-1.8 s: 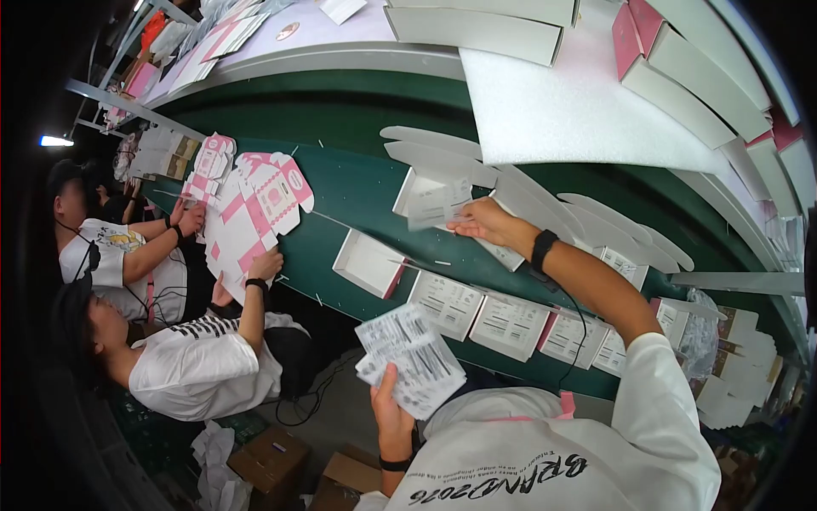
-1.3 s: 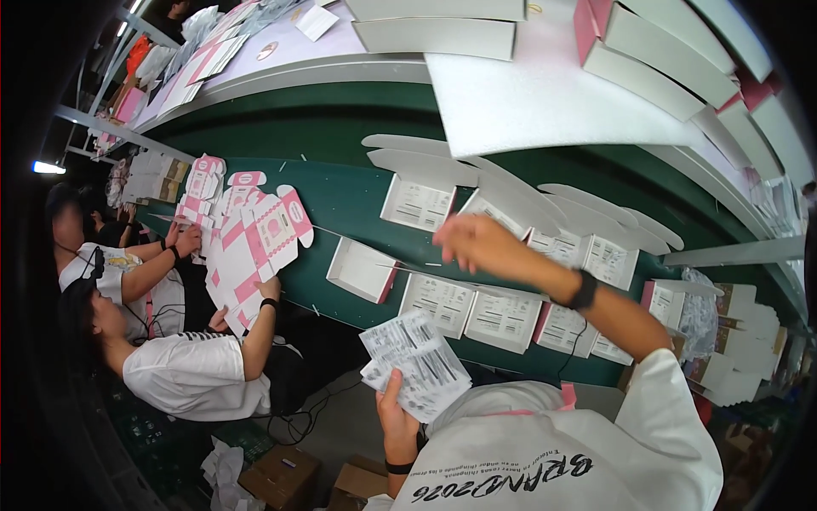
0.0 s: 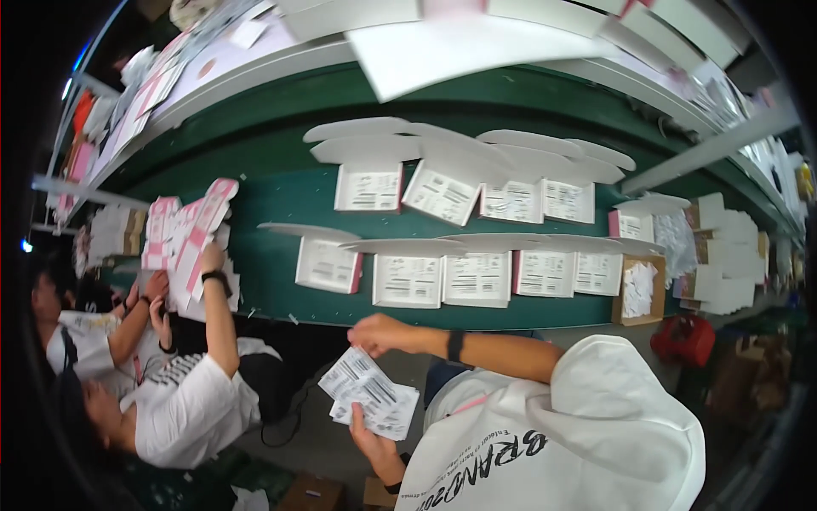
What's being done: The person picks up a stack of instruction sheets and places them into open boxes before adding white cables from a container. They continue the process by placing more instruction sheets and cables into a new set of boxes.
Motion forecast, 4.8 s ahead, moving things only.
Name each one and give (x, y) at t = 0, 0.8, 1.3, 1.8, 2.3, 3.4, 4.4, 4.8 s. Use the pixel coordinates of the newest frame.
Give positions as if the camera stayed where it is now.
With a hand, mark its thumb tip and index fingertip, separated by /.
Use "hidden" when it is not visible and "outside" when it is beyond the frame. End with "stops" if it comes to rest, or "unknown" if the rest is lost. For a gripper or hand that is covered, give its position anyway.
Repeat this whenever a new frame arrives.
stack of instruction sheets: (369, 392) (648, 285) (761, 134) (761, 163) (761, 163) (761, 163) (761, 163) hidden
bunch of small white paper slips: hidden hidden hidden hidden (620, 287) (650, 292) (627, 324) (594, 303)
left hand: (357, 402)/(357, 385) (607, 324)/(606, 302) (646, 320)/(644, 316) (627, 318)/(627, 315) (615, 299)/(608, 297) (644, 282)/(644, 290) (634, 313)/(635, 310) (604, 299)/(603, 295)
right hand: (350, 333)/(352, 343) (657, 305)/(650, 300) (755, 127)/(749, 126) (734, 223)/(727, 218) (632, 292)/(639, 278) (658, 294)/(654, 287) (637, 314)/(629, 306) (618, 290)/(611, 286)

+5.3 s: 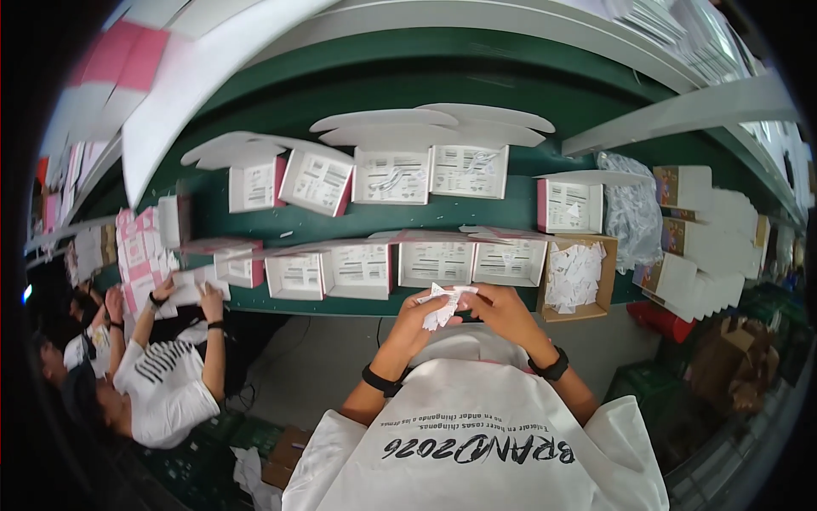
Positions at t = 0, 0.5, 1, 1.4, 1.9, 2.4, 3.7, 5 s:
bunch of small white paper slips: (442, 307) (411, 327) (343, 329) (284, 332) (260, 336) (237, 328) (350, 331) hidden
small white paper slip: hidden hidden hidden hidden hidden (231, 249) (313, 185) hidden
left hand: (449, 300)/(458, 293) (418, 319)/(421, 308) (345, 324)/(351, 315) (285, 324)/(292, 318) (259, 326)/(264, 322) (234, 311)/(244, 306) (347, 293)/(374, 319) (585, 288)/(585, 289)
right hand: (464, 304)/(464, 296) (428, 315)/(429, 315) (362, 302)/(367, 304) (299, 296)/(307, 296) (245, 291)/(255, 295) (222, 254)/(225, 255) (355, 338)/(355, 314) (610, 241)/(615, 240)

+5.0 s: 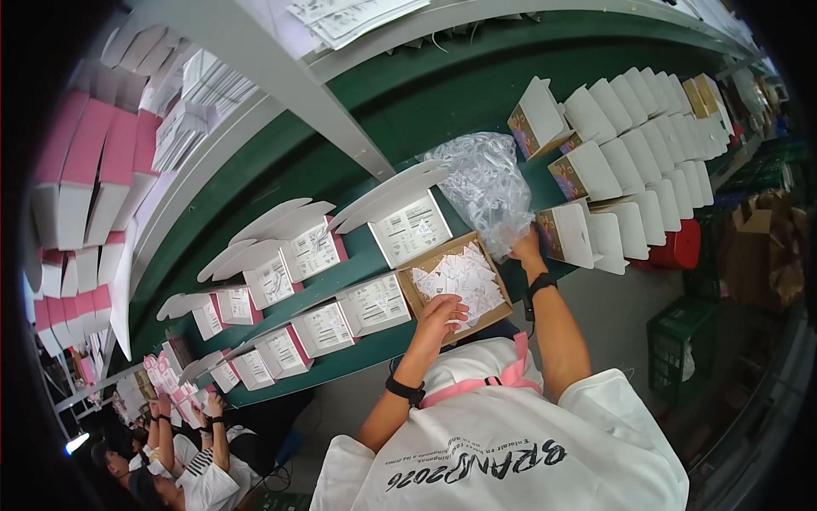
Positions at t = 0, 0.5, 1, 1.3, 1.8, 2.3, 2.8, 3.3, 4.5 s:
coiled white cable: hidden (552, 257) (474, 278) (466, 217) (430, 198) (419, 228) (419, 228) (419, 228) (405, 213)
coiled white cable: hidden hidden (453, 319) (379, 333) (321, 361) (273, 341) (323, 360) (336, 340) (302, 278)
coiled white cable: hidden hidden hidden hidden hidden (268, 316) (346, 353) (372, 318) (355, 267)
open pink and white box: (408, 226) (408, 226) (408, 226) (408, 226) (408, 226) (408, 226) (408, 226) (408, 226) (397, 209)
open pink and white box: (375, 304) (375, 304) (375, 304) (375, 304) (375, 304) (375, 304) (375, 304) (375, 304) (352, 270)
open pink and white box: (324, 328) (324, 328) (324, 328) (324, 328) (324, 328) (324, 328) (324, 328) (324, 328) (296, 286)
left hand: (453, 302)/(461, 300) (464, 289)/(472, 288) (445, 300)/(460, 298) (374, 335)/(385, 324) (317, 362)/(323, 352) (272, 347)/(274, 336) (329, 364)/(337, 363) (333, 348)/(331, 340) (333, 287)/(328, 292)
right hand: (503, 227)/(517, 220) (534, 260)/(539, 250) (454, 295)/(461, 287) (435, 245)/(437, 252) (393, 216)/(399, 209) (264, 335)/(276, 332) (339, 364)/(344, 361) (384, 328)/(383, 311) (444, 203)/(450, 188)

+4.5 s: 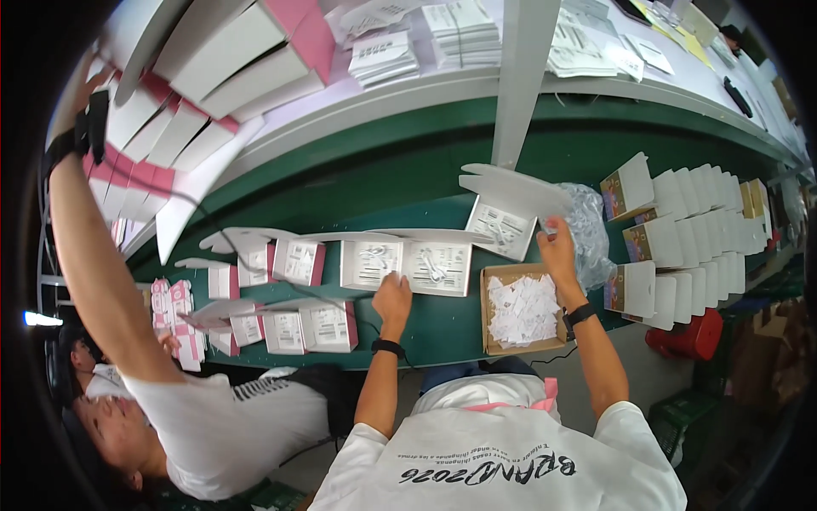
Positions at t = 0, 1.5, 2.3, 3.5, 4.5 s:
coiled white cable: (499, 231) (546, 146) (467, 146) stops
open pink and white box: (502, 224) (546, 143) (507, 142) stops
open pink and white box: (438, 266) (424, 151) hidden hidden hidden
open pink and white box: (373, 263) (371, 157) hidden hidden hidden
open pink and white box: (329, 326) (329, 326) hidden (436, 228) (404, 143)
open pink and white box: (283, 330) hidden hidden (375, 249) (359, 170)
left hand: (406, 278)/(397, 281) (477, 290)/(470, 282) (463, 326)/(462, 324) (412, 245)/(402, 251) (463, 267)/(452, 258)
right hand: (540, 232)/(549, 221) (578, 148)/(580, 146) (561, 238)/(555, 242) (590, 247)/(585, 242) (601, 272)/(603, 268)

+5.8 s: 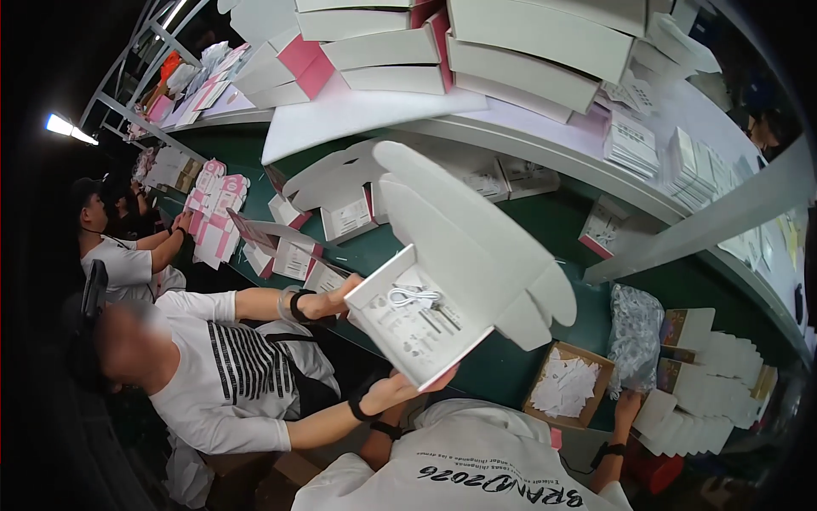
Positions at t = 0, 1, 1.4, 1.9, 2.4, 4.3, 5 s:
open pink and white box with cable: (419, 316) (507, 299) (519, 253) (560, 202) (535, 186) hidden hidden
open pink and white box: (327, 278) (327, 278) (327, 278) (327, 278) (327, 278) (547, 298) (549, 302)
coiled white cable: hidden hidden hidden hidden hidden (618, 404) (541, 370)
left hand: (432, 378)/(438, 373) (526, 384)/(521, 370) (510, 325)/(502, 316) (500, 349)/(499, 343) (536, 382)/(526, 370) (524, 320)/(504, 297) (557, 382)/(561, 369)
right hand: (627, 392)/(632, 384) (549, 287)/(550, 277) (556, 254)/(562, 256) (576, 215)/(581, 214) (624, 376)/(626, 368) (616, 401)/(610, 404) (543, 387)/(550, 375)

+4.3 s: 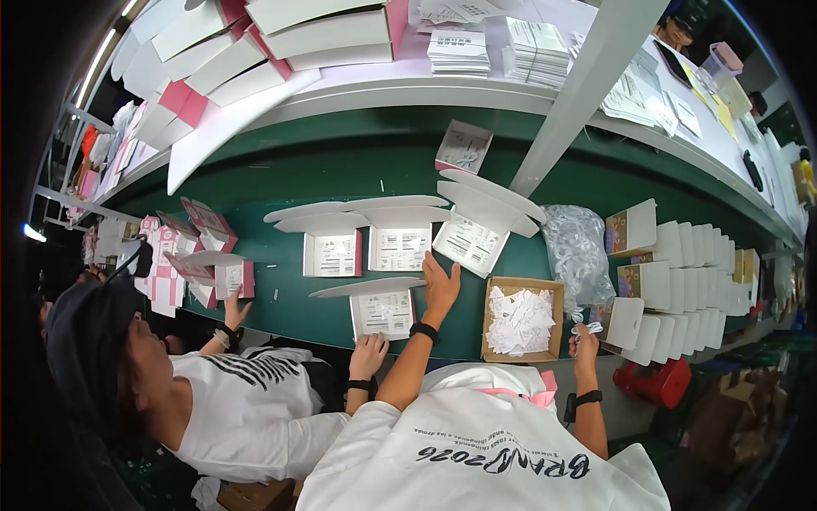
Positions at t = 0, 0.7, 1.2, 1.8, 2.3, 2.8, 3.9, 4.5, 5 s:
coiled white cable: (590, 328) (488, 313) (480, 288) (477, 238) stops
coiled white cable: hidden hidden (449, 336) (446, 346) (411, 245) stops
coiled white cable: hidden hidden (429, 318) (426, 340) (317, 268) (344, 245) stops
bunch of coiled white cables: hidden hidden hidden hidden hidden hidden (576, 322) (536, 345) (487, 358)
left hand: (455, 269)/(429, 252) (494, 315)/(497, 302) (446, 322)/(455, 319) (436, 354)/(442, 359) (312, 280)/(315, 280) (405, 325)/(415, 316) (555, 331)/(553, 328) (546, 325)/(544, 332) (496, 328)/(503, 345)
right hand: (583, 324)/(578, 330) (482, 324)/(487, 311) (487, 300)/(486, 285) (448, 340)/(447, 341) (469, 264)/(466, 256) (579, 325)/(575, 323) (585, 313)/(579, 310) (568, 333)/(567, 325) (557, 339)/(564, 337)

